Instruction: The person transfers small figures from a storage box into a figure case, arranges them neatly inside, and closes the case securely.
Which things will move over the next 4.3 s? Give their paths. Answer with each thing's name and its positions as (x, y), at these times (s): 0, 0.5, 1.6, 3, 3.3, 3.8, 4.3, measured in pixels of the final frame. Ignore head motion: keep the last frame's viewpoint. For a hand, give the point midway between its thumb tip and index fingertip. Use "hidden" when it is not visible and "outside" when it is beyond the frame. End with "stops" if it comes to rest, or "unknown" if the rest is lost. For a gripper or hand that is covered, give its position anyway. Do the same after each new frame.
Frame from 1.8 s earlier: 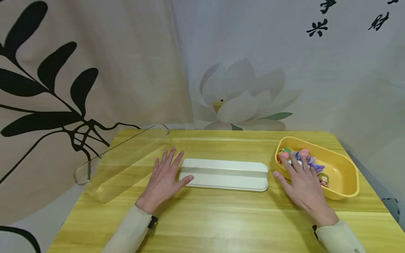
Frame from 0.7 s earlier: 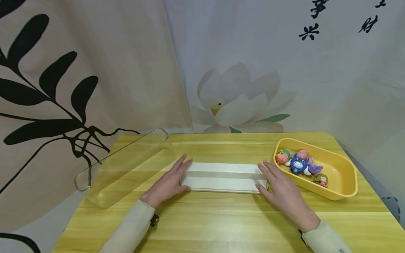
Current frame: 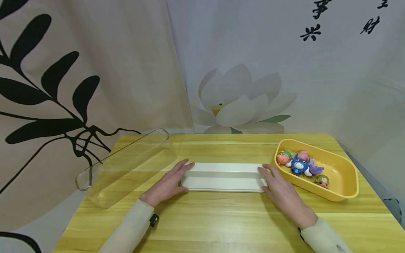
right hand: (256, 177) (256, 172) (316, 159) (309, 169) (314, 166) (316, 165) (309, 168)

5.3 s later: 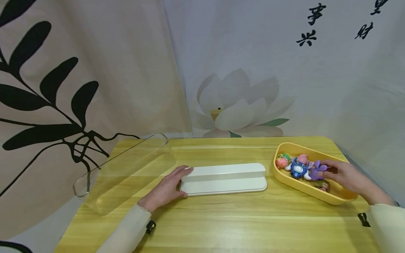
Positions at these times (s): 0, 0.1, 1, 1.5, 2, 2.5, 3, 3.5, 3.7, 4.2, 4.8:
purple rabbit figure: (317, 171) (319, 170) (292, 169) (266, 172) (249, 174) (227, 178) (205, 181) (194, 184) stops
right hand: (314, 170) (317, 169) (287, 164) (262, 167) (245, 168) (222, 173) (200, 177) (190, 180) stops

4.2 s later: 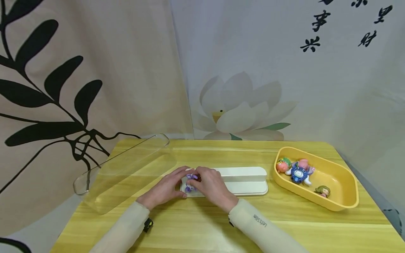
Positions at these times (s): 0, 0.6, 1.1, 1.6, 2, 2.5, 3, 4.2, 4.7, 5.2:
right hand: (187, 180) (189, 180) (191, 181) (213, 176) (244, 169) (283, 162) (311, 164) (313, 171) (307, 167) (300, 170)

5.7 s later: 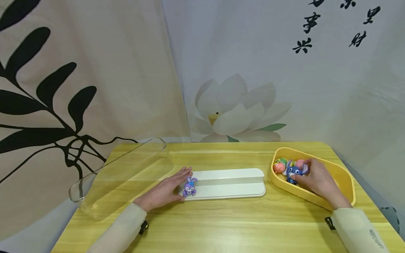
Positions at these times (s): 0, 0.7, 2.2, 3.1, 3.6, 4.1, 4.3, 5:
blue Stitch figure: (295, 173) (300, 169) (268, 165) (239, 174) (227, 178) (213, 185) (213, 185) (210, 187)
right hand: (294, 170) (300, 164) (268, 161) (239, 172) (226, 176) (213, 183) (212, 184) (208, 186)

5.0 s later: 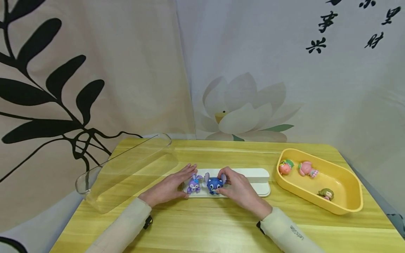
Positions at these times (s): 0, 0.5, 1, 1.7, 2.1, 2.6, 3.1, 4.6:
right hand: (213, 184) (212, 184) (209, 185) (210, 186) (212, 182) (245, 168) (287, 163) (322, 177)

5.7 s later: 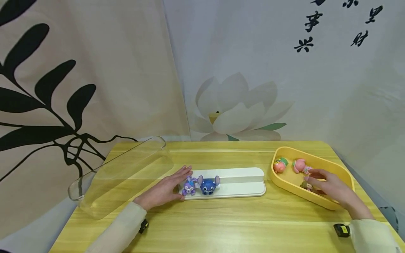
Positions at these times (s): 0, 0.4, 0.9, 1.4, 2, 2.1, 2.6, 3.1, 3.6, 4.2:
golden-haired doll in pink dress: (308, 186) (308, 185) (306, 185) (308, 184) (309, 174) (307, 173) (292, 170) (268, 173) (244, 178) (232, 182)
right hand: (304, 174) (306, 178) (302, 182) (304, 182) (306, 171) (304, 170) (290, 166) (264, 170) (240, 176) (227, 180)

